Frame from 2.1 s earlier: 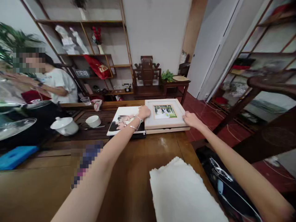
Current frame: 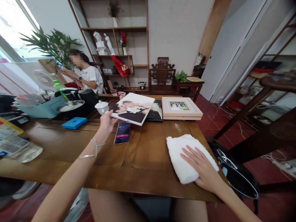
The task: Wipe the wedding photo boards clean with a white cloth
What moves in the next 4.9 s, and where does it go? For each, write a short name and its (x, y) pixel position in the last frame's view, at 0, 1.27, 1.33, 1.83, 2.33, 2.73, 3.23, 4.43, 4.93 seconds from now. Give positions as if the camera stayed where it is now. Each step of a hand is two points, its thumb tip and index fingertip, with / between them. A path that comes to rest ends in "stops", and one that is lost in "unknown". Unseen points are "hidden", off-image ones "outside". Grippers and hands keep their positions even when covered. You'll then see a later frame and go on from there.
white wedding portrait photo board: (133, 108) (161, 161) (161, 160) (165, 152) (165, 146) (164, 142) stops
white cloth: (191, 157) (207, 146) (207, 146) (199, 146) (188, 143) (188, 141) (186, 136) (182, 135) (183, 134)
left hand: (113, 111)/(114, 110) (140, 135)/(142, 136) (142, 135)/(143, 135) (148, 128)/(147, 131) unknown
right hand: (196, 171)/(180, 156) (212, 159)/(210, 145) (212, 158)/(210, 145) (205, 158)/(202, 144) (190, 154)/(181, 140) (189, 153)/(180, 139) (187, 145)/(177, 136) (182, 148)/(171, 140) (181, 143)/(170, 129)

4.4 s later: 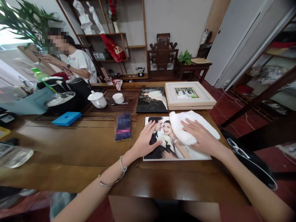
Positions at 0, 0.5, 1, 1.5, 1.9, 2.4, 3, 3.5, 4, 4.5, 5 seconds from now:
white cloth: (193, 128) (194, 127) (199, 152) (187, 151) (199, 129) (181, 160) (176, 158) (198, 149) (204, 134) (161, 118) (194, 125)
left hand: (163, 142)/(159, 123) (162, 143)/(160, 124) (156, 135)/(159, 124) (154, 133)/(158, 124) (153, 133)/(157, 125) (152, 131)/(157, 124) (152, 132)/(157, 125) (154, 130)/(157, 125) (154, 131)/(157, 127) (160, 140)/(160, 128) (157, 136)/(159, 126)
right hand: (195, 143)/(181, 134) (192, 137)/(179, 121) (208, 171)/(181, 148) (186, 167)/(166, 145) (189, 138)/(181, 122) (170, 178)/(159, 152) (171, 179)/(157, 155) (201, 171)/(179, 147) (201, 149)/(185, 130) (160, 126)/(152, 120) (189, 136)/(179, 121)

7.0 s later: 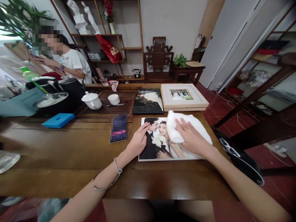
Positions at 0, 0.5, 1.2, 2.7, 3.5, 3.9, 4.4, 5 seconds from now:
white cloth: (188, 129) (176, 141) (176, 144) (186, 157) (179, 146) (169, 131) (167, 141) (188, 149)
left hand: (145, 133)/(152, 126) (145, 134)/(152, 126) (146, 134)/(152, 126) (145, 134)/(152, 126) (145, 134)/(152, 126) (145, 133)/(152, 125) (145, 132)/(152, 124) (156, 140)/(155, 128)
right hand: (184, 141)/(175, 130) (180, 154)/(164, 142) (179, 163)/(159, 141) (191, 179)/(164, 152) (183, 167)/(159, 144) (164, 149)/(155, 129) (155, 155)/(152, 133) (179, 161)/(168, 140)

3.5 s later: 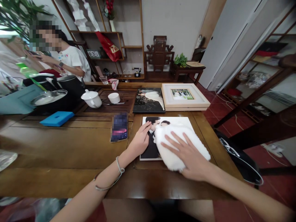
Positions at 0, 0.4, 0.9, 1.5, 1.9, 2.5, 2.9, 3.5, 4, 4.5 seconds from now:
white cloth: (181, 146) (171, 130) (169, 140) (191, 149) (167, 126) (187, 126) (183, 152) (178, 158) (177, 131) (192, 127)
left hand: (147, 134)/(153, 125) (147, 133)/(154, 125) (147, 131)/(154, 123) (158, 140)/(157, 128) (159, 141)/(159, 131) (156, 139)/(158, 127) (153, 136)/(156, 126) (150, 134)/(155, 126) stops
right hand: (185, 167)/(161, 143) (166, 149)/(157, 128) (157, 155)/(154, 132) (181, 161)/(170, 139) (154, 120)/(155, 125) (181, 132)/(175, 120) (188, 175)/(166, 151) (182, 181)/(156, 154) (174, 147)/(160, 129) (187, 136)/(176, 122)

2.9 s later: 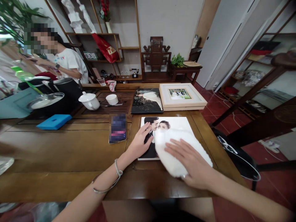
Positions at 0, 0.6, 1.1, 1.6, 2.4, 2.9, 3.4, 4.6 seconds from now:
white cloth: (182, 151) (176, 157) (175, 130) (190, 126) (185, 133) (186, 154) (175, 123) (183, 147)
right hand: (187, 174)/(165, 150) (181, 179)/(155, 154) (173, 146)/(158, 129) (186, 135)/(175, 121) (184, 147)/(168, 131) (192, 176)/(166, 150) (172, 138)/(160, 122) (176, 159)/(166, 140)

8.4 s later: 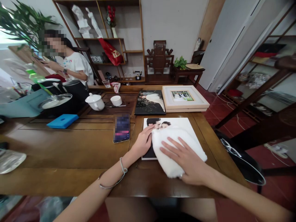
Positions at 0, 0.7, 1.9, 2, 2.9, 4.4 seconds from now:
white cloth: (178, 150) (194, 152) (185, 130) (183, 125) (178, 124) (179, 147)
right hand: (185, 172)/(160, 149) (197, 173)/(175, 148) (181, 143)/(170, 128) (177, 137)/(169, 123) (170, 135)/(163, 121) (164, 160)/(161, 139)

